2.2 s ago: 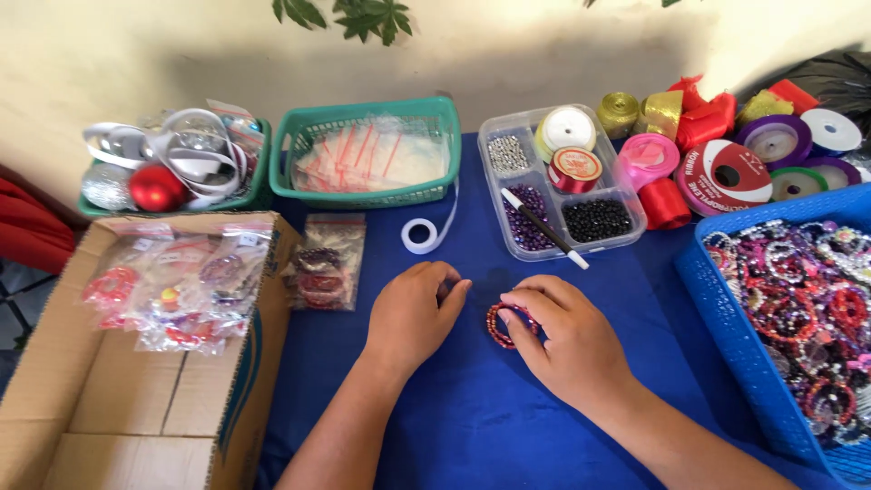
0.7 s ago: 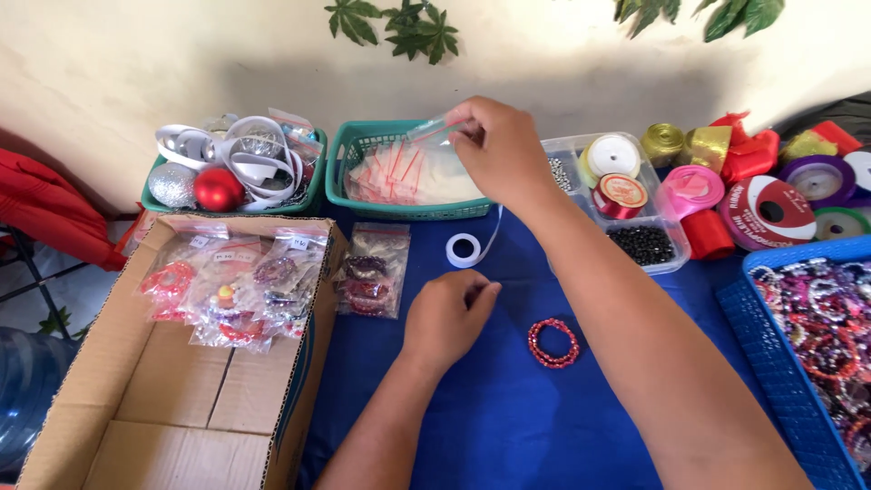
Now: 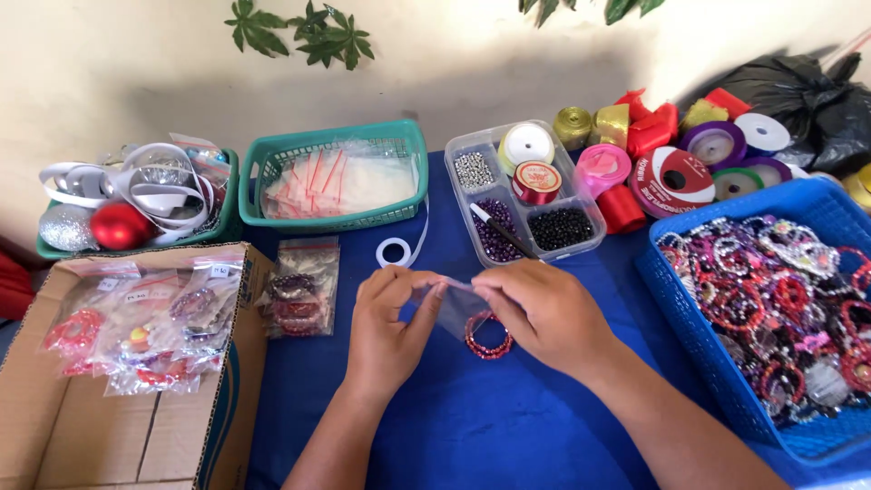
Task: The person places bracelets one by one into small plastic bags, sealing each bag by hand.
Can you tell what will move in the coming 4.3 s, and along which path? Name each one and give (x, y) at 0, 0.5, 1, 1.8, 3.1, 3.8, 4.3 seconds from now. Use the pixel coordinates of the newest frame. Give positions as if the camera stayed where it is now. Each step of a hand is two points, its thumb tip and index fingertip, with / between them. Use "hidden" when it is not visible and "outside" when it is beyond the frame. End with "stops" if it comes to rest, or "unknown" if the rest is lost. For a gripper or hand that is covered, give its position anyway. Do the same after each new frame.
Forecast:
small clear zip bag: (464, 310) (480, 279) (476, 263) (458, 274) (468, 329) (462, 329) (440, 332)
left hand: (442, 287)/(438, 280) (458, 295)/(440, 278) (469, 309)/(473, 293) (468, 306)/(458, 310) (500, 364)/(473, 269) (484, 362)/(462, 282) (459, 366)/(450, 298)
right hand: (483, 295)/(482, 284) (509, 285)/(508, 274) (486, 308)/(485, 294) (499, 292)/(505, 274) (480, 322)/(478, 315) (478, 321)/(461, 300) (490, 344)/(493, 292)

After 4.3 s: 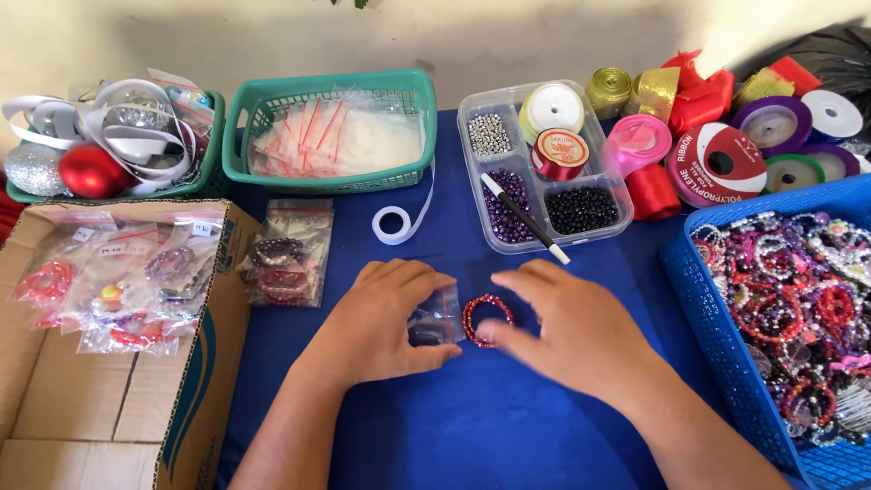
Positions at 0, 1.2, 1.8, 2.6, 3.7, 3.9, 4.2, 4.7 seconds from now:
red and orange beaded bracelet: (487, 320) (476, 320) (460, 324) (462, 306) (474, 327) (474, 326) (473, 335) (473, 351)
small clear zip bag: (434, 317) (437, 316) (433, 315) (462, 307) (472, 299) (471, 300) (472, 303) (472, 316)
left hand: (451, 355)/(448, 281) (459, 367)/(460, 278) (483, 363)/(471, 268) (454, 282)/(463, 281) (446, 299)/(425, 263) (453, 296)/(463, 286) (460, 318)/(459, 292) (458, 334)/(462, 293)
right hand: (486, 334)/(495, 277) (494, 350)/(487, 294) (494, 305)/(485, 275) (487, 293)/(490, 252) (484, 301)/(494, 262) (491, 296)/(486, 280) (481, 314)/(480, 289) (476, 332)/(473, 278)

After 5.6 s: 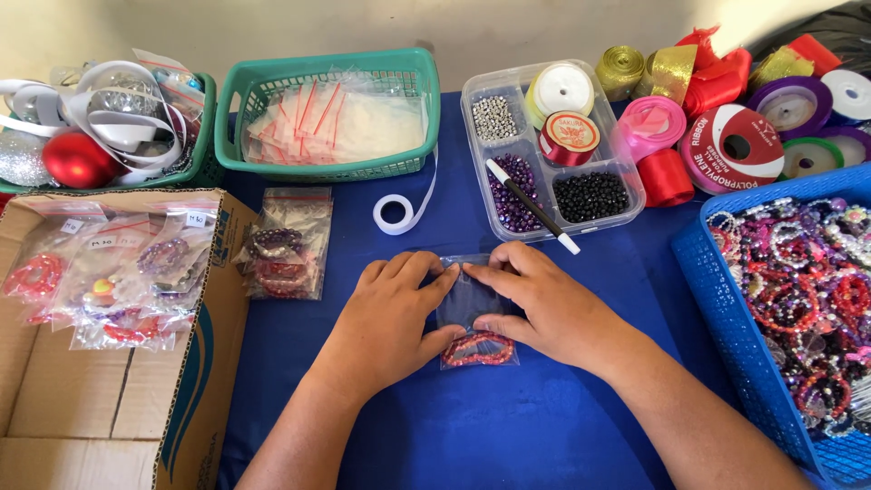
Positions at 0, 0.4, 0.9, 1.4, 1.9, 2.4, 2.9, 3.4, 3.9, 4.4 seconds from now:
red and orange beaded bracelet: (478, 350) (476, 348) (476, 346) (472, 345) (469, 345) (472, 346) (468, 343) (468, 343) (446, 316) (414, 293)
small clear zip bag: (476, 310) (475, 310) (473, 308) (467, 306) (464, 307) (469, 310) (468, 309) (468, 309) (421, 279) (383, 246)
white label tape roll: (393, 214) (393, 214) (393, 214) (393, 214) (393, 214) (393, 214) (391, 210) (442, 208) stops
left hand: (459, 336)/(452, 270) (459, 333)/(452, 269) (459, 333)/(439, 265) (458, 333)/(438, 266) (456, 331)/(440, 263) (455, 332)/(437, 264) (396, 246)/(385, 218) (435, 237)/(421, 202) (436, 318)/(427, 271) (451, 293)/(406, 246)
right hand: (479, 331)/(469, 271) (479, 328)/(466, 269) (478, 326)/(466, 266) (465, 313)/(455, 269) (463, 301)/(455, 264) (512, 304)/(490, 262) (497, 316)/(493, 259) (480, 318)/(486, 257) (467, 305)/(492, 227) (456, 319)/(493, 228)

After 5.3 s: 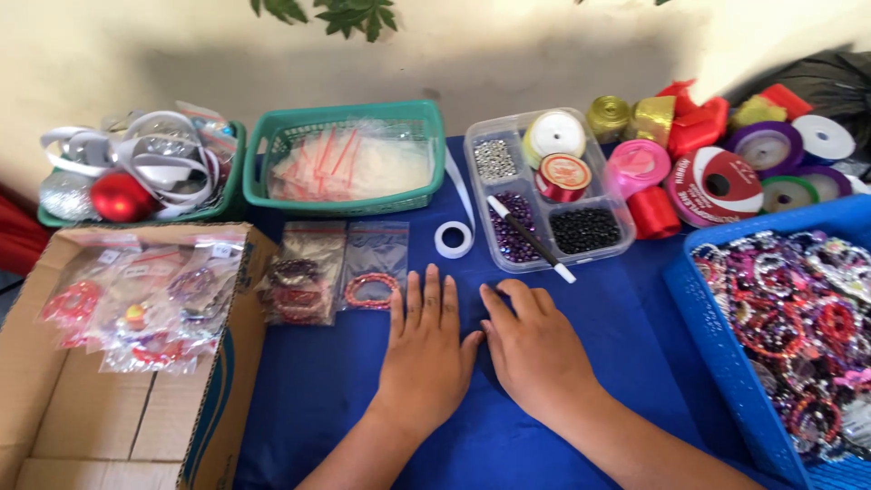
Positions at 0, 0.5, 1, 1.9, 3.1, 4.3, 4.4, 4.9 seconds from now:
red beaded bracelet: hidden hidden hidden (838, 315) (479, 307) (492, 301) (486, 306) (468, 316)
left hand: (475, 336)/(447, 280) (494, 344)/(502, 290) (596, 451)/(614, 408) (768, 323)/(773, 277) (464, 301)/(468, 302) (486, 315)/(483, 290) (486, 318)/(475, 265) (477, 317)/(471, 305)
right hand: (486, 329)/(487, 291) (529, 348)/(524, 309) (820, 365)/(801, 340) outside (499, 325)/(493, 319) (505, 305)/(503, 296) (500, 311)/(495, 301) (494, 322)/(487, 303)

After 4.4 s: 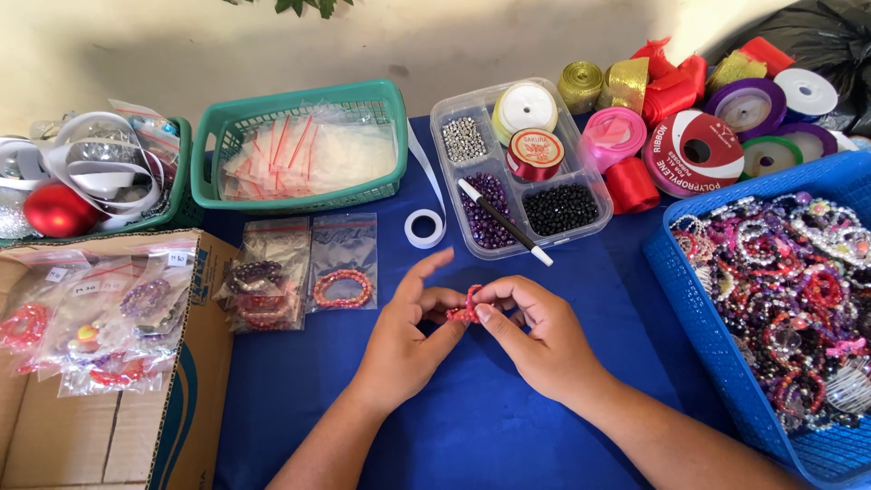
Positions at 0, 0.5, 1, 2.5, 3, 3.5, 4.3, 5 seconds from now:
red beaded bracelet: (468, 306) (450, 319) (460, 325) hidden (470, 333) stops
small clear zip bag: hidden hidden hidden hidden hidden hidden (443, 316) (455, 285)
left hand: (467, 322)/(453, 266) (459, 321)/(452, 309) (459, 323)/(459, 320) (399, 284)/(389, 264) (359, 268)/(326, 223) (364, 274)/(330, 228) (422, 312)/(424, 300) (469, 322)/(448, 313)
right hand: (482, 313)/(476, 302) (475, 327)/(467, 307) (476, 323)/(468, 310) (427, 368)/(420, 347) (313, 175)/(320, 154) (312, 149)/(320, 144) (474, 317)/(470, 308) (471, 322)/(469, 305)

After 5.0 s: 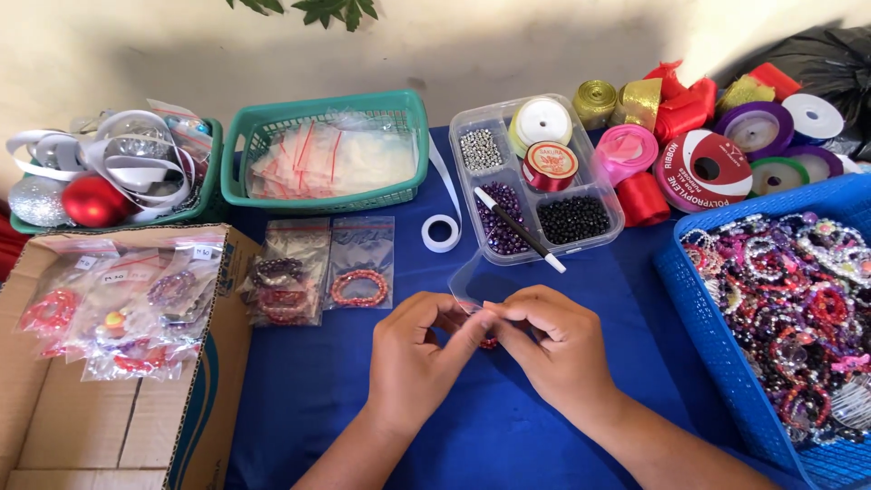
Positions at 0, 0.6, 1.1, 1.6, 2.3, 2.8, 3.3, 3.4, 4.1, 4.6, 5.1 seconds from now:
red beaded bracelet: (487, 335) (487, 335) (487, 335) (487, 335) (487, 335) (487, 335) (492, 336) (490, 339) (471, 340) (468, 342) (475, 331)
small clear zip bag: (476, 286) (476, 282) (474, 311) (455, 336) (457, 350) (456, 336) (447, 334) (448, 334) (456, 338) (454, 339) (462, 343)
left hand: (491, 323)/(470, 313) (475, 316)/(473, 314) (501, 365)/(466, 325) (488, 385)/(468, 267) (506, 382)/(469, 275) (485, 385)/(464, 274) (472, 384)/(463, 277) (472, 385)/(465, 278) (488, 391)/(480, 281) (494, 386)/(485, 283) (475, 328)/(455, 271)
right hand: (490, 324)/(489, 307) (493, 324)/(491, 303) (508, 324)/(492, 306) (487, 360)/(460, 317) (493, 355)/(476, 338) (496, 326)/(492, 302) (502, 363)/(494, 312) (500, 364)/(491, 319) (504, 329)/(492, 297) (492, 341)/(484, 307) (499, 329)/(483, 298)

